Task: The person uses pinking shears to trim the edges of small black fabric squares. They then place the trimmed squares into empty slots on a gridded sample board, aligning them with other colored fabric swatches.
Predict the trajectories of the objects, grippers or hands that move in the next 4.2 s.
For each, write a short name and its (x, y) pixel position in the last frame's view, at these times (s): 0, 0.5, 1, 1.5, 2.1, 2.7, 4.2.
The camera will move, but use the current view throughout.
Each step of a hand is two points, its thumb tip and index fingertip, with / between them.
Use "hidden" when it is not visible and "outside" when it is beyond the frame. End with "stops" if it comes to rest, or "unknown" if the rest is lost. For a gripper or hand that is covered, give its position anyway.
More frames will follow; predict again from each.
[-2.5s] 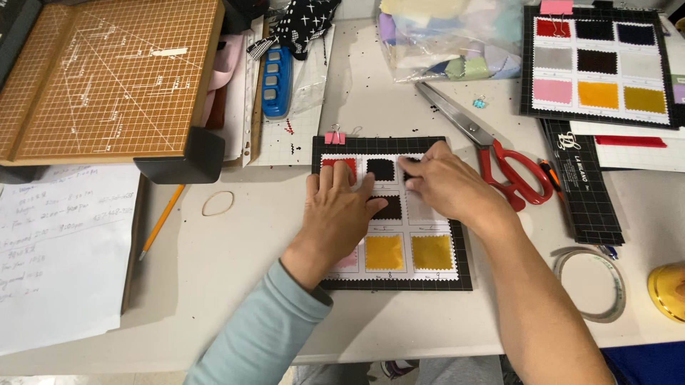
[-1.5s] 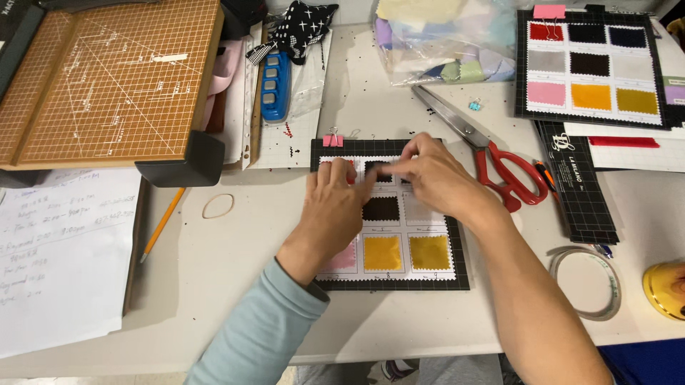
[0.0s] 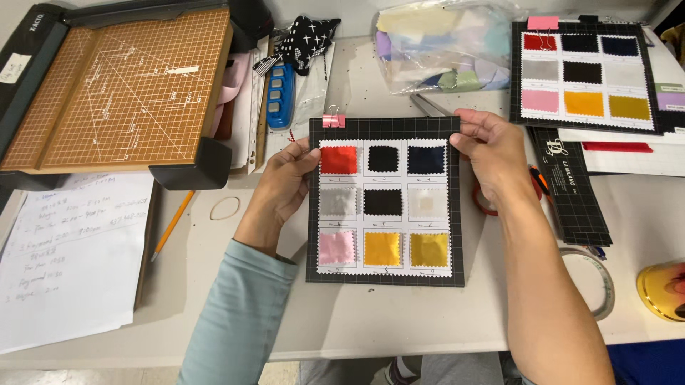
small black fabric square: (383, 159) (384, 158) (383, 159) (379, 172) (369, 170) (375, 171) (385, 152)
left hand: (321, 149)/(326, 140) (321, 149)/(325, 141) (321, 150)/(326, 140) (345, 173)/(326, 143) (374, 199)/(348, 166) (379, 202)/(356, 171) (375, 180)/(353, 147)
right hand: (452, 140)/(461, 112) (454, 139)/(461, 112) (454, 135)/(463, 111) (391, 173)/(383, 160) (370, 179)/(376, 182) (367, 179)/(369, 176) (390, 150)/(387, 150)

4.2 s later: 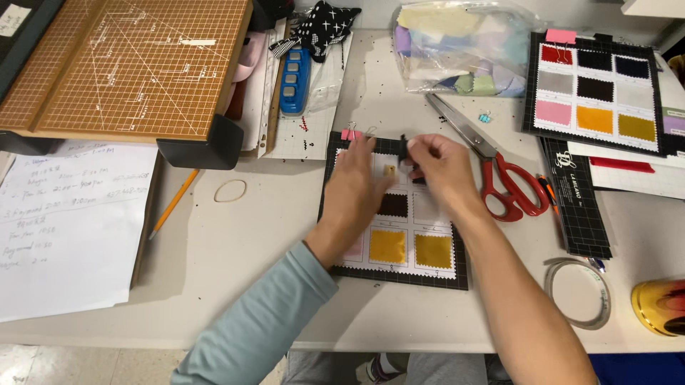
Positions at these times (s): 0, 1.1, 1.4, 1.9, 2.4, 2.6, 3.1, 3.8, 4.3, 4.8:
small black fabric square: (404, 149) (385, 146) (382, 147) (363, 134) (358, 129) (351, 126) (324, 114) (273, 99) (279, 101) (281, 102)
red-handled pinking shears: (491, 154) (491, 154) (491, 154) (492, 154) (491, 153) (490, 156) (413, 122) (365, 155) (368, 158) (369, 158)
left hand: (391, 175)/(372, 140) (374, 142)/(356, 140) (376, 143)/(378, 130) (368, 139)/(363, 119) (365, 135)/(347, 116) (355, 131)/(350, 121) (324, 107)/(325, 106) (267, 90)/(273, 97) (276, 92)/(281, 97) (278, 93)/(282, 96)
right hand: (411, 147)/(406, 146) (397, 150)/(405, 140) (396, 152)/(394, 144) (501, 207)/(512, 193) (482, 200)/(502, 177) (484, 199)/(501, 179) (407, 182)/(412, 160) (368, 207)/(365, 185) (368, 211)/(364, 190) (367, 211)/(363, 192)

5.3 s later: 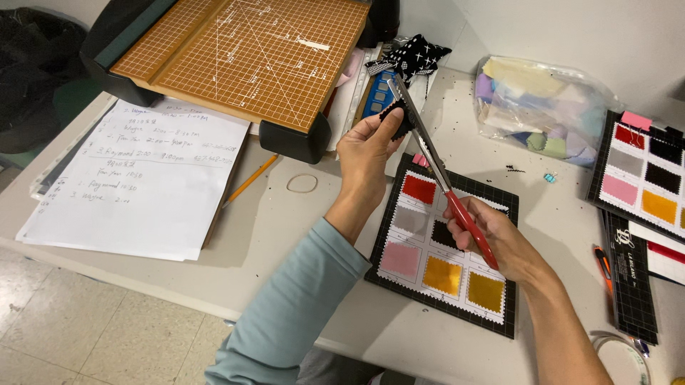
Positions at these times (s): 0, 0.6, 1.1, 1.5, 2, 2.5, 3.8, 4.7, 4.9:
small black fabric square: (398, 119) (398, 119) (398, 120) (398, 120) (398, 120) (399, 117) (444, 145) (481, 186) (487, 185)
red-handled pinking shears: (447, 189) (447, 189) (448, 189) (449, 189) (451, 189) (452, 188) (547, 202) stops
left hand: (400, 111)/(397, 115) (399, 110)/(398, 115) (400, 110)/(398, 117) (400, 110)/(398, 117) (401, 110)/(398, 118) (401, 109)/(400, 113) (442, 146)/(432, 148) (485, 189)/(475, 179) (489, 188)/(473, 170)
right hand: (453, 243)/(441, 222) (448, 240)/(444, 222) (450, 238)/(444, 224) (448, 238)/(443, 223) (453, 240)/(448, 228) (453, 232)/(447, 226) (555, 249)/(566, 219) (497, 187)/(491, 189) (504, 189)/(500, 192)

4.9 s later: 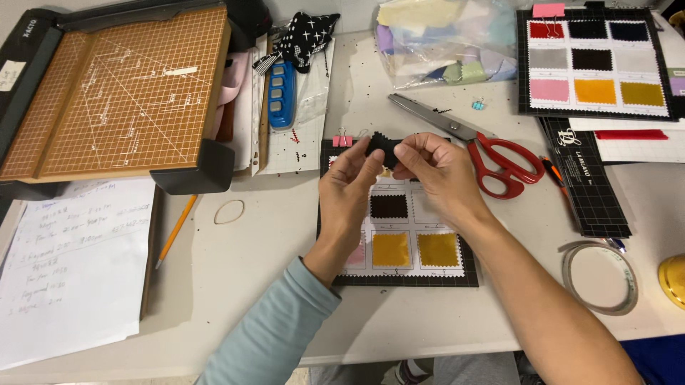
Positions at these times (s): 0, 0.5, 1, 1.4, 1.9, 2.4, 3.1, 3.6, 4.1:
small black fabric square: (383, 150) (385, 161) (389, 165) stops
left hand: (383, 153)/(370, 139) (372, 154)/(363, 153) (364, 198)/(358, 174) (377, 204)/(365, 173) (390, 205)/(375, 173) (391, 205)/(377, 175) (391, 205)/(377, 177) stops
right hand: (399, 148)/(399, 152) (394, 165)/(398, 159) (394, 173)/(390, 162) (391, 174)/(382, 162) (392, 170)/(379, 163) (393, 171)/(379, 164) (392, 170)/(379, 164) (386, 170)/(378, 158) (390, 163)/(392, 148)

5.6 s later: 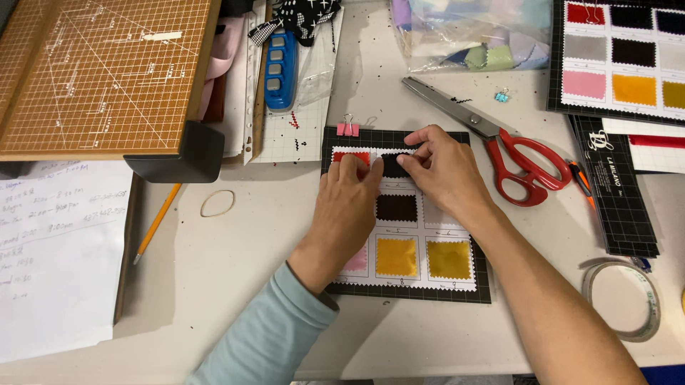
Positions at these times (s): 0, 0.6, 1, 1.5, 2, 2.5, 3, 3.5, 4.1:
small black fabric square: (396, 166) (393, 163) (387, 150) (383, 148) (389, 141) (391, 140) stops
left hand: (369, 191)/(379, 168) (372, 188)/(369, 162) (378, 151)/(363, 147) (375, 148)/(367, 147) (370, 150)/(373, 129) (370, 143)/(372, 125) (372, 145)/(374, 126) stops
right hand: (403, 160)/(409, 144) (403, 159)/(401, 158) (401, 147)/(400, 146) (396, 149)/(400, 140) (405, 145)/(406, 125) (408, 143)/(405, 125) (412, 143)/(411, 126) stops

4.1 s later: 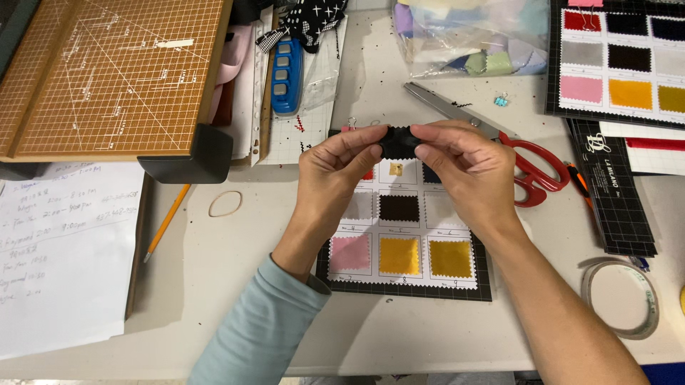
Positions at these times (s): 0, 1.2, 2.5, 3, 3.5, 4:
small black fabric square: (399, 142) (395, 163) (398, 168) stops
left hand: (381, 148)/(381, 128) (376, 172)/(387, 148) (390, 196)/(390, 173) (390, 198)/(390, 176) (388, 196)/(390, 174) (386, 193)/(386, 171)
right hand: (416, 147)/(417, 129) (405, 165)/(397, 152) (405, 172)/(398, 154) (403, 170)/(401, 148) (409, 160)/(412, 142) (407, 162)/(412, 144)

